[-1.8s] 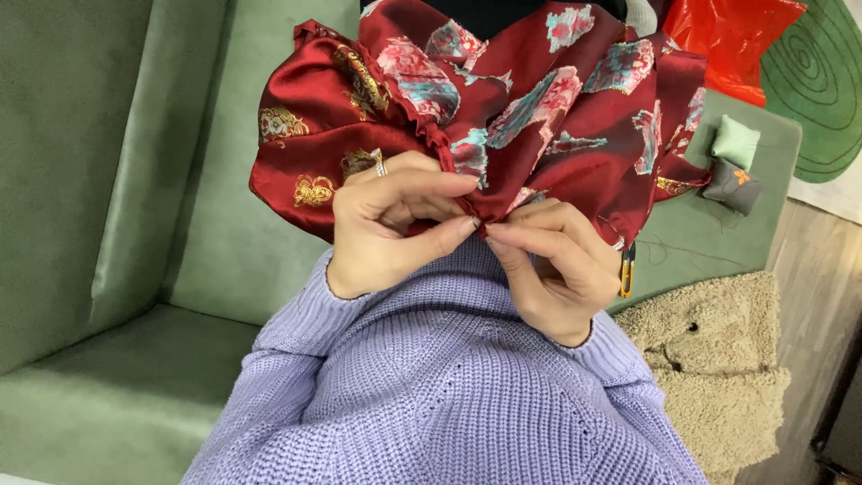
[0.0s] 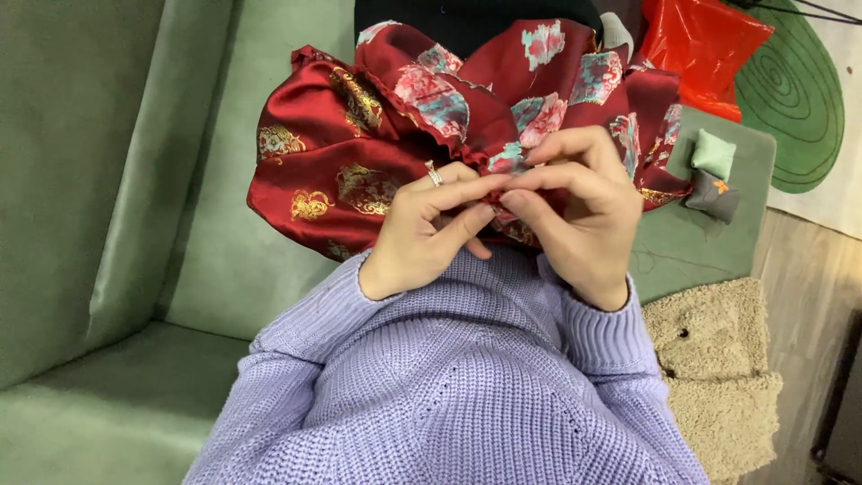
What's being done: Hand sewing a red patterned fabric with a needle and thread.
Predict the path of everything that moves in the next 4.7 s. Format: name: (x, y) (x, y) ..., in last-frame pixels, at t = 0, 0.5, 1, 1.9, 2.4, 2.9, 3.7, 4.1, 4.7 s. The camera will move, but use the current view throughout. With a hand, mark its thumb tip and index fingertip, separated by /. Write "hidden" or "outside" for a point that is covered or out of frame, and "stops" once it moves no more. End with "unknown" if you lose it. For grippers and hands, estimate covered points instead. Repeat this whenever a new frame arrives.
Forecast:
red patterned satin fabric: (478, 128) (482, 140) (486, 140) (482, 149) (474, 154) (475, 153) (466, 142) stops
sewing needle with thread: (502, 191) hidden hidden hidden hidden hidden (501, 251) (509, 234) (473, 230)
left hand: (489, 209)/(502, 175) (484, 214)/(488, 198) (463, 157)/(458, 159) (463, 184)/(465, 181) (424, 192)/(423, 188) (420, 193)/(421, 189) (441, 170)/(441, 165) (445, 190)/(439, 174) (460, 228)/(455, 185)
right hand: (504, 182)/(515, 176) (850, 94)/(762, 154) (779, 250)/(807, 246) unknown

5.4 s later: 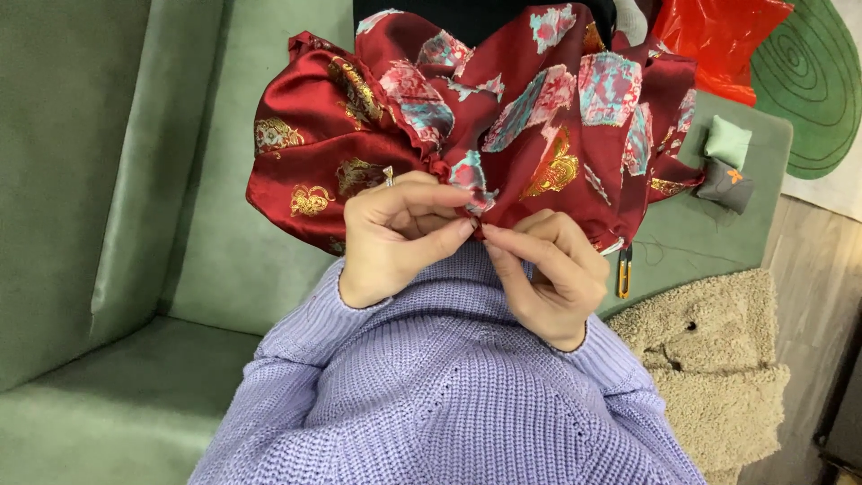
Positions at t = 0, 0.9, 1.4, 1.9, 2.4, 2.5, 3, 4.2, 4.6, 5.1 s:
red patterned satin fabric: (478, 128) (478, 129) (479, 129) (481, 130) (481, 129) (481, 128) (480, 129) (447, 133) (386, 181) (414, 169)
left hand: (471, 228)/(468, 186) (469, 231)/(469, 182) (470, 231)/(470, 184) (475, 235)/(475, 186) (471, 224)/(472, 181) (470, 225)/(471, 181) (473, 232)/(476, 190) (443, 259)/(457, 187) (385, 283)/(395, 168) (410, 272)/(439, 245)
right hand: (490, 235)/(493, 230) (496, 229)/(494, 231) (486, 236)/(492, 231) (487, 228)/(492, 232) (486, 234)/(492, 232) (487, 234)/(492, 232) (489, 235)/(494, 236) (416, 241)/(429, 234) (409, 234)/(426, 203) (451, 168)/(471, 157)

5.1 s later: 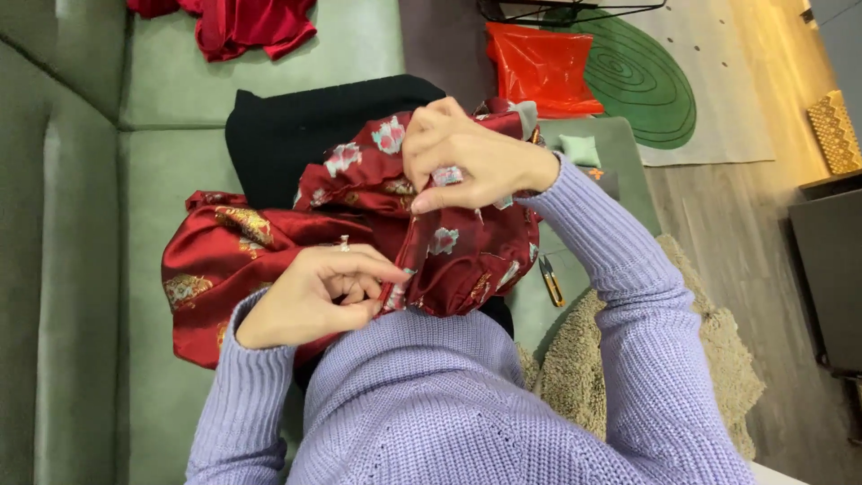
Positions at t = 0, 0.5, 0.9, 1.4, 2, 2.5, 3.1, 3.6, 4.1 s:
red patterned satin fabric: (377, 216) (431, 182) (451, 168) (448, 169) (453, 172) (450, 174) stops
left hand: (381, 310)/(405, 283) (465, 268)/(492, 223) (470, 277)/(507, 204) (463, 285)/(501, 209) (469, 268)/(490, 242) (466, 247)/(457, 192) (457, 257)/(440, 200) stops
right hand: (411, 212)/(431, 200) (503, 161)/(509, 159) (498, 218)/(490, 217) (492, 237)/(475, 228) (509, 226)/(489, 211) (466, 270)/(481, 252) (473, 269)/(474, 268) (483, 258)/(474, 260) (481, 261)/(474, 260)

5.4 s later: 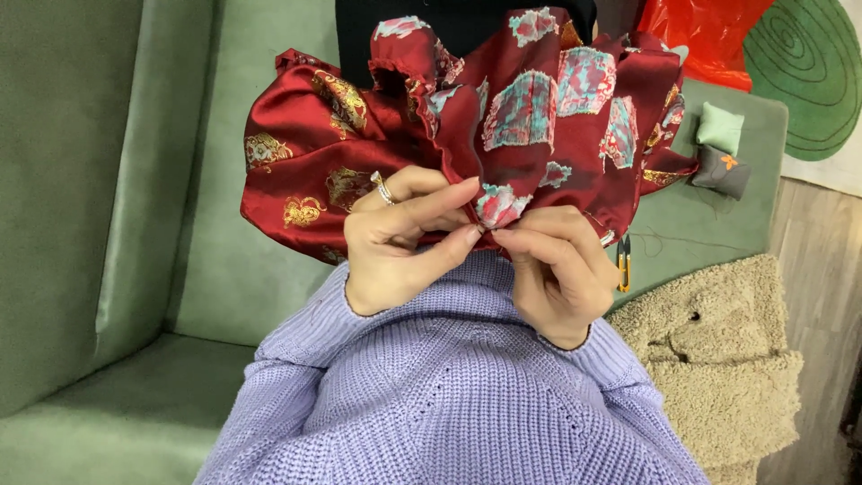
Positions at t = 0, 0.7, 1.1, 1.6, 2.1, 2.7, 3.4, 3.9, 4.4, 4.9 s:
left hand: (475, 232)/(468, 182) (472, 221)/(461, 187) (472, 224)/(464, 192) (472, 231)/(463, 191) (471, 237)/(467, 195) (466, 237)/(462, 199) (466, 234)/(466, 178) (463, 219)/(462, 178) (466, 223)/(461, 181) (480, 238)/(483, 195)
right hand: (504, 222)/(495, 232) (492, 234)/(492, 234) (496, 225)/(492, 231) (488, 232)/(490, 235) (492, 233)/(493, 242) (477, 241)/(487, 244) (483, 227)/(481, 235) (493, 222)/(484, 226) (481, 230)/(482, 229) (486, 221)/(489, 236)

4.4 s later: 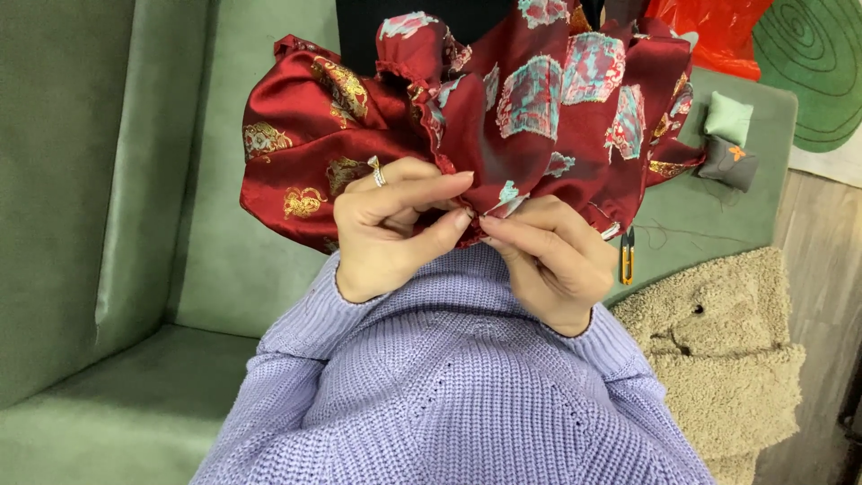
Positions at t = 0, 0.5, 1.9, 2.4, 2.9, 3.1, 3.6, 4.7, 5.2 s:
red patterned satin fabric: (471, 121) (475, 124) (460, 144) (469, 144) (467, 141) (462, 139) (453, 140) (461, 133) (454, 135)
sewing needle with thread: (478, 224) (487, 233) hidden hidden hidden (579, 167) (475, 189) (488, 199) (451, 204)
left hand: (471, 215)/(466, 171) (485, 231)/(488, 186) (450, 210)/(457, 191) (433, 201)/(439, 182) (450, 202)/(439, 209) (445, 206)/(435, 186) (444, 219)/(420, 188) (475, 242)/(474, 150) (465, 261)/(497, 160)

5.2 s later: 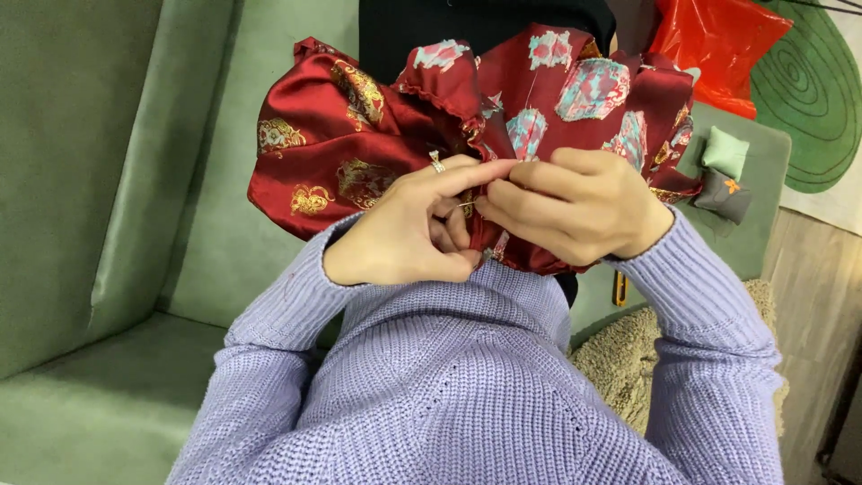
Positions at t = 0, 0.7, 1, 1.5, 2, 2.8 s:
sewing needle with thread: (470, 203) (483, 202) (486, 189) (498, 239) (490, 236) (480, 238)
left hand: (477, 261)/(516, 165) (479, 240)/(496, 237) (469, 241)/(497, 233) (478, 231)/(477, 186) (472, 226)/(475, 188) (469, 235)/(469, 190)
right hand: (510, 216)/(483, 197) (496, 215)/(495, 199) (524, 192)/(494, 190) (511, 240)/(539, 231) (500, 240)/(503, 232) (500, 239)/(494, 233)

